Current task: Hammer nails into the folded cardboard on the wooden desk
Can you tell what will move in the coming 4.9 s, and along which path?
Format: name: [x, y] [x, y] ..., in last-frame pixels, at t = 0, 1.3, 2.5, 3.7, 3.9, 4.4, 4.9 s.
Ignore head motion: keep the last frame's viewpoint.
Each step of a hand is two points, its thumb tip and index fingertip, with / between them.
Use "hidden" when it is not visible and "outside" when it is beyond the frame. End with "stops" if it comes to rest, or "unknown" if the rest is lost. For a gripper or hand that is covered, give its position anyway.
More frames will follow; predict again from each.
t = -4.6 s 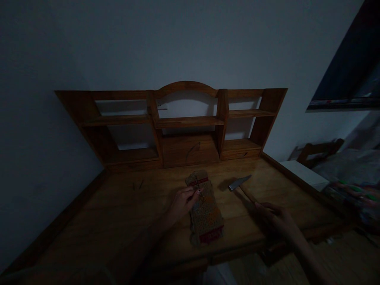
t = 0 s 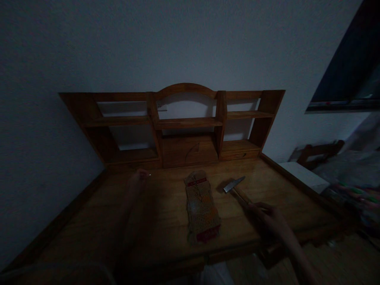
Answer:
small metal nail: [148, 174] [203, 204] [205, 207] [205, 207] [205, 208] stops
left hand: [153, 171]/[151, 173] [202, 206]/[203, 203] [204, 208]/[205, 205] [204, 208]/[205, 207] [204, 209]/[205, 207] stops
right hand: [253, 205]/[250, 209] [253, 205]/[250, 209] [253, 207]/[251, 209] [253, 206]/[251, 210] [253, 207]/[252, 210] [253, 208]/[252, 208] [248, 211]/[246, 204]

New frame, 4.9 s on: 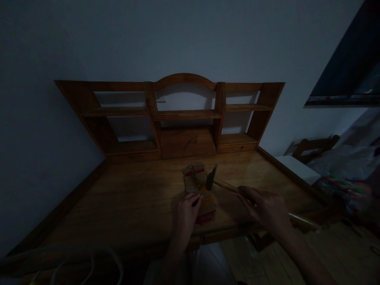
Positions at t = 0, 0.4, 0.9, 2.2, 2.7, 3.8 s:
right hand: [241, 197]/[240, 191] [236, 196]/[234, 189] stops

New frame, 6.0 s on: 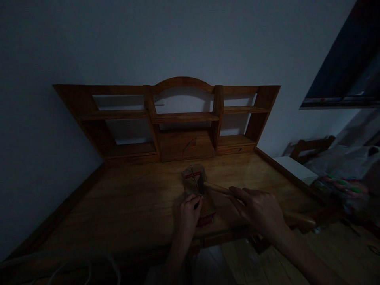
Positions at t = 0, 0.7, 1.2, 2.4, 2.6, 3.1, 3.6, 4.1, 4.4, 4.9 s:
hammer with wooden handle: [230, 192] [230, 195] [230, 194] [232, 195] [232, 195] [232, 195] [246, 196] [243, 191] stops
left hand: [201, 198]/[204, 200] [201, 200]/[203, 202] [201, 199]/[204, 200] [201, 199]/[204, 200] [201, 199]/[204, 200] [201, 199]/[204, 199] [202, 199]/[204, 197] [199, 196]/[201, 193] [202, 198]/[204, 195] [201, 199]/[204, 195]
right hand: [233, 199]/[231, 190] [232, 200]/[231, 193] [233, 199]/[232, 192] [235, 200]/[233, 194] [235, 200]/[233, 194] [235, 199]/[233, 192] [251, 201]/[249, 199] [247, 194]/[245, 197] stops

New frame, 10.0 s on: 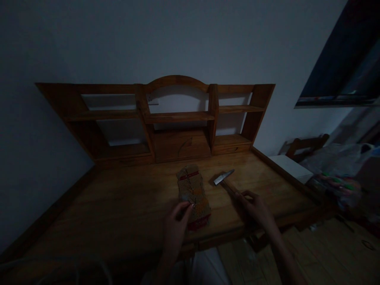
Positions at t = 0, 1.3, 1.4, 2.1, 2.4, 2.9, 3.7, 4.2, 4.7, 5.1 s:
hammer with wooden handle: [235, 194] [235, 193] [235, 193] [236, 193] [236, 195] [235, 205] [232, 204] stops
left hand: [191, 206]/[190, 205] [194, 210]/[196, 206] [194, 210]/[196, 205] [196, 211]/[199, 204] [196, 210]/[197, 204] [198, 209]/[199, 207] stops
right hand: [240, 195]/[240, 199] [239, 196]/[239, 198] [239, 196]/[239, 199] [239, 196]/[239, 198] [240, 197]/[240, 197] [240, 214]/[237, 203] [235, 210]/[233, 202] stops

